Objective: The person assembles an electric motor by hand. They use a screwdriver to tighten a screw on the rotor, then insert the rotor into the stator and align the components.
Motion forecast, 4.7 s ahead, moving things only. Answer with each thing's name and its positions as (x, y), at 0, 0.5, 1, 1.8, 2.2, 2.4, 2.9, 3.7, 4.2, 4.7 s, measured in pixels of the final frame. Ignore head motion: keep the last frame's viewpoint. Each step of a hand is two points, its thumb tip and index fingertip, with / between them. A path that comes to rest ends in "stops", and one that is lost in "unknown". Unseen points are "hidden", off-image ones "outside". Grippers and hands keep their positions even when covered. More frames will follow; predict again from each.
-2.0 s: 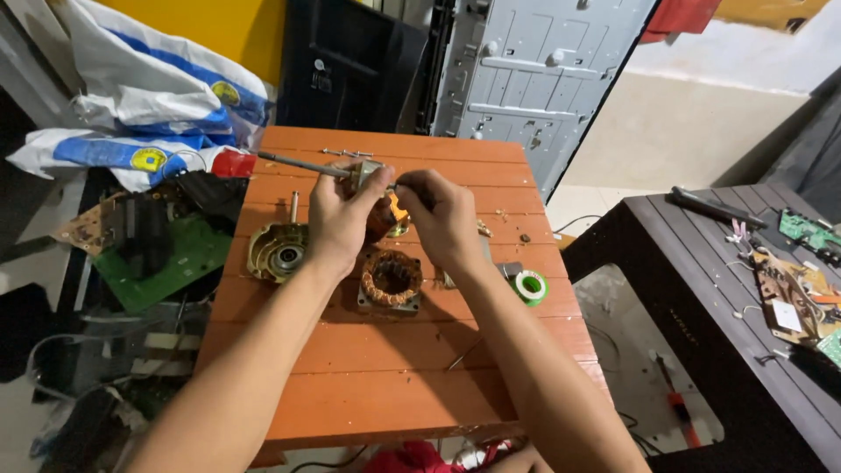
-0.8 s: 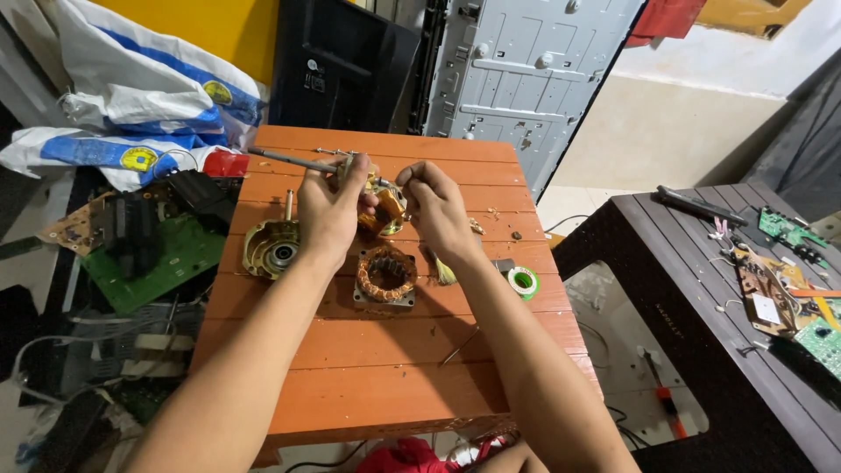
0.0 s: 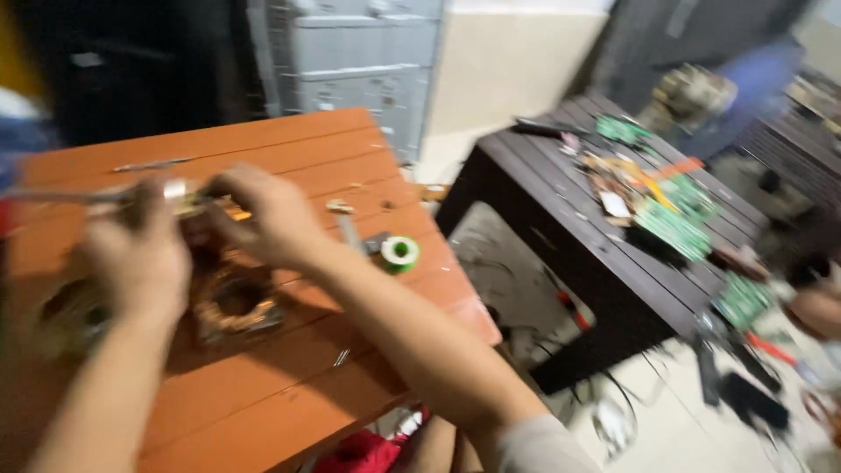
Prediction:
motor rotor with steel shaft: (142, 198) (179, 209) (102, 210) (133, 206) (136, 202) (145, 196) (196, 203) (185, 205) (180, 209) (173, 212)
left hand: (157, 180)/(150, 193) (167, 194)/(190, 198) (135, 182)/(64, 202) (171, 175)/(163, 206) (176, 173)/(150, 191) (207, 185)/(154, 192) (203, 212)/(173, 204) (190, 218)/(164, 208) (189, 215)/(156, 205) (176, 211)/(149, 202)
right hand: (211, 215)/(210, 194) (215, 218)/(213, 208) (197, 217)/(189, 188) (188, 212)/(188, 207) (237, 184)/(208, 176) (259, 166)/(236, 144) (271, 143)/(263, 128) (267, 146)/(262, 137) (261, 158)/(248, 140) (252, 173)/(244, 142)

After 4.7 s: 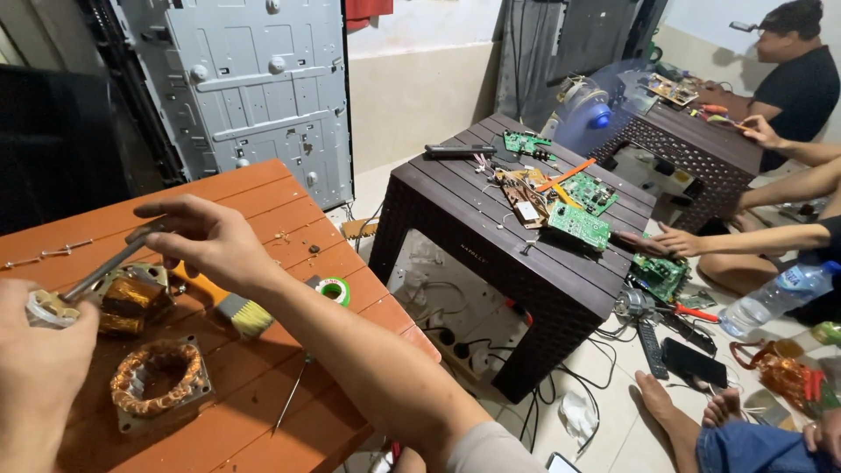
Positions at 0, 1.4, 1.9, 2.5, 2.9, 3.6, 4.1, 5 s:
motor rotor with steel shaft: (68, 297) (81, 297) (94, 292) (99, 265) (102, 263) (107, 267) stops
left hand: (78, 294)/(43, 290) (58, 298)/(54, 287) (64, 298)/(76, 282) (54, 291)/(18, 246) (54, 282)/(51, 261) (57, 282)/(58, 271) (61, 283)/(60, 275) (50, 273)/(49, 263)
right hand: (152, 243)/(140, 212) (101, 292)/(92, 277) (99, 298)/(97, 283) (137, 270)/(133, 248) (136, 264)/(134, 245) (142, 267)/(136, 247) (133, 273)/(131, 254) (126, 269)/(127, 252)

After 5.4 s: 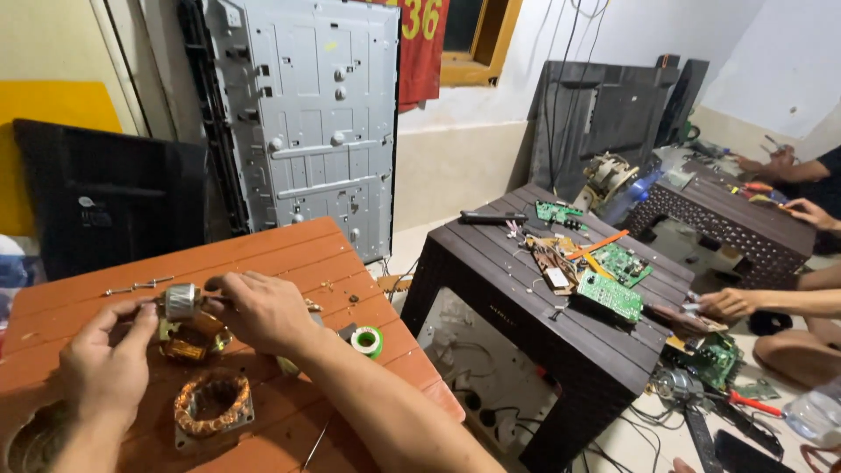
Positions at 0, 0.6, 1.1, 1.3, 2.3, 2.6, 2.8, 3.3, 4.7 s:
motor rotor with steel shaft: (188, 301) (190, 297) (159, 301) (148, 297) (122, 312) (126, 310) (130, 320) (158, 311) (192, 316)
flat metal cutter blade: hidden hidden hidden hidden hidden (326, 345) (315, 336) (299, 308) (234, 303)
left hand: (147, 308)/(145, 300) (149, 305)/(150, 295) (143, 297)/(142, 306) (128, 306)/(107, 290) (128, 305)/(119, 306) (128, 312)/(112, 304) (136, 314)/(125, 305) (179, 321)/(140, 299) (217, 329)/(178, 300)
right hand: (208, 301)/(211, 288) (208, 304)/(218, 290) (208, 309)/(212, 288) (211, 293)/(216, 288) (256, 311)/(257, 306) (301, 292)/(318, 286) (307, 349)/(337, 328) (291, 307)/(291, 281) (231, 303)/(226, 282)

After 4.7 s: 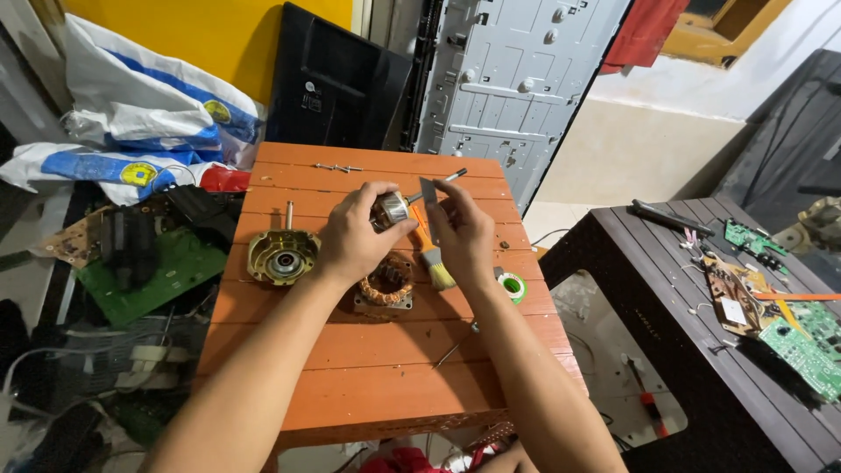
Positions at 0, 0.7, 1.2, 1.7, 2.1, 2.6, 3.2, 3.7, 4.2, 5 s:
motor rotor with steel shaft: (401, 205) (402, 205) (395, 203) (364, 179) (335, 174) (364, 200) (382, 191) (390, 212) (396, 207) (399, 212)
flat metal cutter blade: (431, 206) (432, 203) (452, 199) (488, 198) (464, 199) (452, 219) (457, 196) (443, 198) (421, 206) (445, 198)
left hand: (415, 223)/(394, 188) (419, 222)/(397, 189) (410, 209)/(394, 190) (371, 179)/(357, 174) (344, 170)/(335, 175) (327, 200)/(330, 205) (391, 196)/(375, 201) (393, 212)/(379, 212) (382, 204)/(380, 208) (384, 204)/(387, 209)
right hand: (431, 206)/(434, 186) (433, 205)/(436, 184) (453, 197)/(458, 176) (489, 194)/(492, 178) (461, 196)/(466, 194) (462, 226)/(469, 225) (451, 203)/(461, 198) (443, 204)/(448, 200) (424, 214)/(430, 210) (446, 204)/(446, 204)

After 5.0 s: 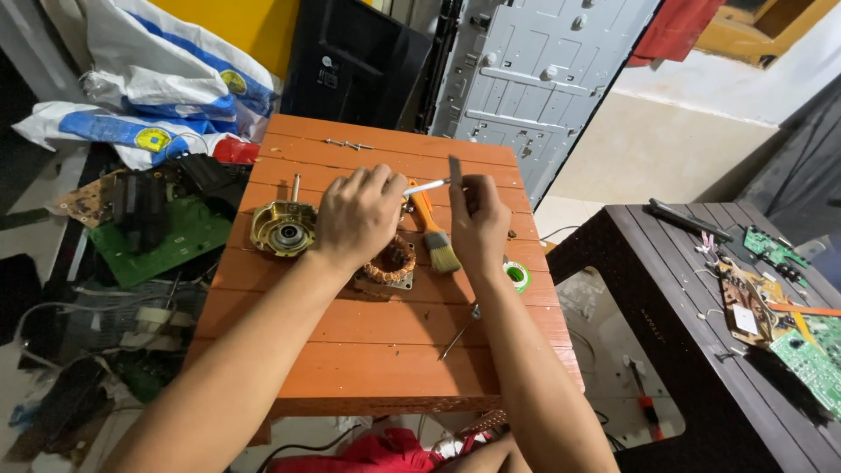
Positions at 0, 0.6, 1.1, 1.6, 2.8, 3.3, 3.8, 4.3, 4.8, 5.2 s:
motor rotor with steel shaft: (409, 192) (377, 180) (387, 187) (390, 193) (394, 192) (398, 197) (399, 194) (393, 185) (400, 191) (418, 186)
flat metal cutter blade: (456, 180) (453, 222) (453, 222) (453, 222) (453, 222) (453, 222) (453, 222) (453, 222) hidden hidden
small dark sandpaper piece: (479, 265) (479, 265) (472, 257) (446, 168) (428, 167) (445, 169) (461, 170) (476, 171) (447, 169) (466, 162)
left hand: (394, 183)/(397, 188) (380, 178)/(368, 173) (384, 183)/(380, 184) (391, 190)/(382, 189) (394, 190)/(386, 188) (394, 193)/(388, 190) (393, 191)/(391, 188) (398, 182)/(386, 180) (401, 188)/(390, 187) (409, 176)/(397, 181)
right hand: (457, 186)/(457, 186) (483, 203)/(477, 197) (486, 264)/(484, 247) (447, 170)/(448, 159) (440, 173)/(431, 159) (422, 190)/(410, 177) (404, 193)/(398, 180) (475, 182)/(476, 170) (454, 184)/(449, 168) (461, 184)/(456, 172)

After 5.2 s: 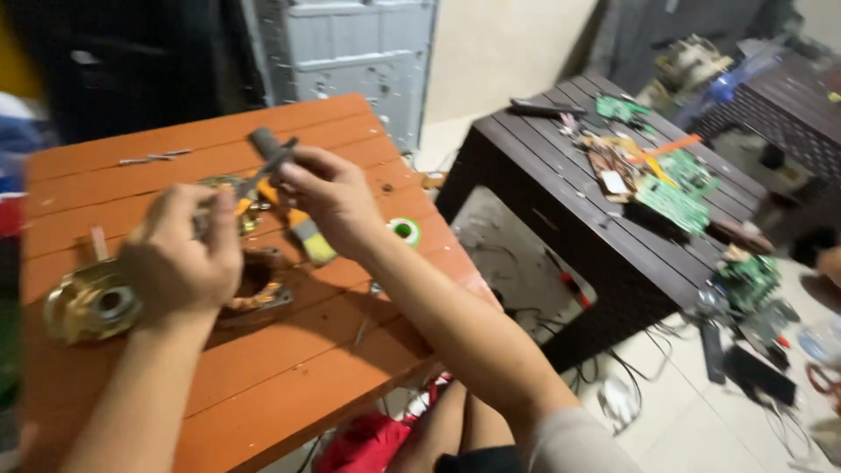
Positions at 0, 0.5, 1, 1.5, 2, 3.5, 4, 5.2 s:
motor rotor with steel shaft: (239, 193) (243, 201) (252, 210) (250, 211) (257, 211) (259, 196) (238, 210) (219, 194)
small dark sandpaper piece: (269, 148) (261, 157) (276, 156) (275, 160) (279, 162) (242, 185) (269, 168) (332, 140)
left hand: (219, 186)/(211, 196) (224, 192)/(227, 215) (220, 186)/(229, 190) (226, 197)/(232, 174) (241, 204)/(230, 168) (207, 182)/(193, 138) (206, 193)/(196, 148) (158, 182)/(161, 164)
right hand: (290, 171)/(279, 159) (277, 160)/(272, 171) (290, 160)/(286, 176) (288, 161)/(284, 179) (290, 166)/(292, 185) (250, 192)/(258, 208) (273, 167)/(288, 186) (334, 138)/(331, 155)

